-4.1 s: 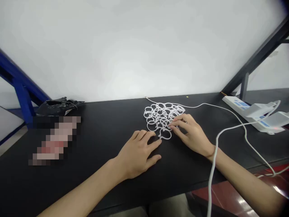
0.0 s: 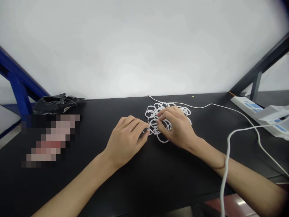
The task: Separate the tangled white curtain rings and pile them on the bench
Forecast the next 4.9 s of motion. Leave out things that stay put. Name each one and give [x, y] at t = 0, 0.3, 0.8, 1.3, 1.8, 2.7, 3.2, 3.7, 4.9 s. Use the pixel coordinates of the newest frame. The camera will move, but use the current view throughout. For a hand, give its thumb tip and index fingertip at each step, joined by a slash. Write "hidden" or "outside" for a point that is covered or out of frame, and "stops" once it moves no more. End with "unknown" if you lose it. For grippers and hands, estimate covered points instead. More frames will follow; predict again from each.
white curtain ring: [146, 130] [145, 129] [151, 125] [149, 126] [147, 128] [100, 115] stops
white curtain ring: hidden hidden hidden hidden hidden hidden [159, 134] [159, 131] [146, 130]
left hand: [148, 130]/[149, 128] [144, 126]/[145, 126] [147, 128]/[147, 117] [151, 132]/[148, 120] [152, 134]/[148, 120] [128, 119]/[129, 110] [144, 135]/[146, 128] [149, 136]/[149, 124] [145, 129]/[151, 130]
right hand: [159, 120]/[159, 122] [151, 135]/[146, 118] [150, 133]/[148, 119] [152, 134]/[148, 119] [157, 128]/[153, 128] [155, 137]/[155, 131] [157, 137]/[153, 134] [157, 128]/[154, 125] [159, 133]/[147, 131]

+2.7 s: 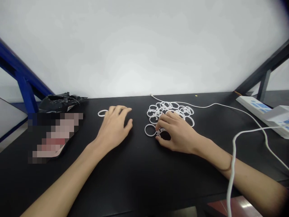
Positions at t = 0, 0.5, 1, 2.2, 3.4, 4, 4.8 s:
white curtain ring: hidden [161, 133] [161, 130] [148, 129] [147, 129] [145, 129] [104, 113]
left hand: [130, 118]/[131, 109] [146, 134]/[148, 127] [151, 136]/[151, 123] [147, 129]/[153, 130] [153, 135]/[151, 122] [152, 134]/[150, 121] [113, 114]/[107, 108]
right hand: [157, 136]/[157, 131] [159, 137]/[155, 134] [159, 127]/[156, 125] [161, 133]/[149, 130] [159, 130]/[153, 125] [156, 130]/[150, 126] [160, 133]/[156, 134]

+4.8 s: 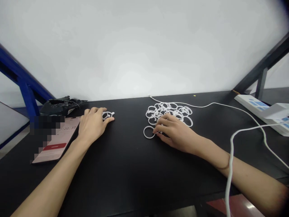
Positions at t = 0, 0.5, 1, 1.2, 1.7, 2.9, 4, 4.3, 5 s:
white curtain ring: [149, 132] [145, 134] [144, 134] [142, 133] [108, 113] [106, 115] [107, 118] stops
white curtain ring: hidden hidden hidden hidden [152, 121] [153, 124] [144, 134] [144, 138] [146, 134]
left hand: [113, 116]/[107, 110] [151, 143]/[148, 127] [152, 141]/[148, 129] [151, 140]/[148, 129] [118, 113]/[110, 111] [112, 113]/[107, 111] [142, 127]/[145, 129] [142, 128]/[145, 132] [148, 137]/[151, 128]
right hand: [158, 133]/[155, 134] [154, 135]/[150, 133] [154, 135]/[151, 135] [153, 134]/[148, 132] [154, 129]/[150, 122] [155, 129]/[154, 129] [152, 136]/[144, 127] [152, 136]/[146, 132] [154, 132]/[150, 130]

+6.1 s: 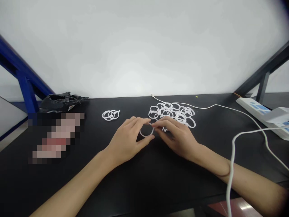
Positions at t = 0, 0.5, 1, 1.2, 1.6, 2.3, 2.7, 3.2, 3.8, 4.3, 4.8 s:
white curtain ring: [146, 129] [115, 115] [115, 114] [115, 114] hidden hidden hidden hidden hidden hidden hidden
white curtain ring: hidden hidden hidden hidden [152, 122] [148, 128] [151, 128] [126, 111] [117, 110] [117, 110] [120, 111]
left hand: [151, 133]/[151, 121] [117, 111]/[116, 107] [120, 111]/[115, 106] [120, 110]/[115, 104] [135, 119]/[135, 111] [145, 123]/[148, 122] [154, 136]/[152, 121] [128, 115]/[127, 107] [122, 114]/[120, 107] [122, 114]/[119, 106] [125, 111]/[122, 107]
right hand: [156, 130]/[152, 126] [158, 129]/[154, 120] [159, 125]/[157, 116] [156, 126]/[156, 117] [158, 125]/[156, 126] [157, 129]/[150, 125] [160, 125]/[156, 126] [158, 126]/[154, 116] [158, 128]/[153, 122] [158, 127]/[154, 121] [157, 123]/[152, 115]

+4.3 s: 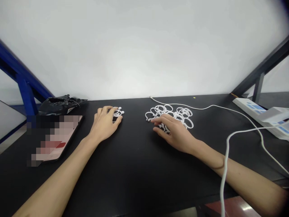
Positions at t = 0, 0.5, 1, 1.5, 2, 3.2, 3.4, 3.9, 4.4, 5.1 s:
white curtain ring: [150, 116] [150, 116] [145, 121] [149, 129] [149, 129] [145, 124] [143, 125] [112, 111] [111, 112] hidden
white curtain ring: hidden hidden hidden hidden hidden hidden hidden hidden [148, 120] [143, 125]
left hand: [121, 115]/[117, 108] [123, 113]/[121, 109] [121, 116]/[113, 103] [121, 118]/[111, 106] [126, 120]/[118, 105] [146, 131]/[142, 110] [146, 130]/[146, 117] [115, 114]/[114, 107] [110, 111]/[114, 108] [146, 132]/[146, 117]
right hand: [156, 128]/[151, 122] [155, 124]/[150, 117] [146, 126]/[144, 125] [152, 125]/[153, 127] [153, 125]/[149, 123] [153, 122]/[151, 122] [152, 124]/[150, 121] [152, 123]/[154, 118] [155, 120]/[154, 120] [151, 124]/[148, 123]

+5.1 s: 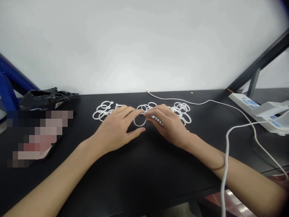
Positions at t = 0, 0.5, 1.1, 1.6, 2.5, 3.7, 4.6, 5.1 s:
white curtain ring: [140, 120] [139, 120] [108, 107] hidden hidden hidden hidden hidden
white curtain ring: hidden hidden [144, 114] [142, 115] [138, 121] [112, 107] [110, 105] [110, 105]
left hand: [143, 127]/[143, 112] [144, 126]/[140, 115] [115, 106]/[114, 104] [124, 110]/[126, 102] [144, 127]/[138, 114] [115, 105]/[116, 100] [110, 105]/[113, 100] [112, 104]/[113, 100]
right hand: [148, 119]/[145, 118] [147, 119]/[144, 115] [150, 118]/[147, 118] [146, 119]/[145, 120] [146, 121]/[142, 119] [146, 121]/[143, 114] [148, 124]/[149, 118] [148, 125]/[149, 121]

